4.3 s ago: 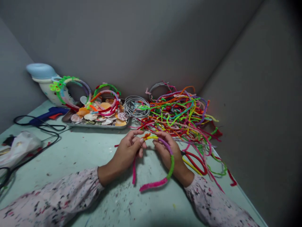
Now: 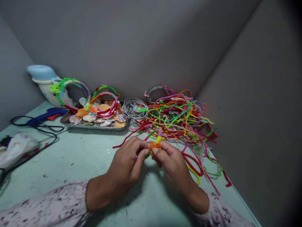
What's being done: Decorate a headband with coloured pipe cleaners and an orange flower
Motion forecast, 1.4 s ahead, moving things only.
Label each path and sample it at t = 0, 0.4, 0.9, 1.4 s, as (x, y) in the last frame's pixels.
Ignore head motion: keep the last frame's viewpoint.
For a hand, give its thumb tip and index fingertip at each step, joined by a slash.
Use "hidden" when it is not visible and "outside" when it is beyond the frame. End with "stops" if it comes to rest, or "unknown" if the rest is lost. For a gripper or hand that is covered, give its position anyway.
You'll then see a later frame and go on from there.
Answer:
left hand: (146, 150)/(149, 152) (149, 149)/(149, 153) (151, 146)/(147, 156) (151, 147)/(146, 158)

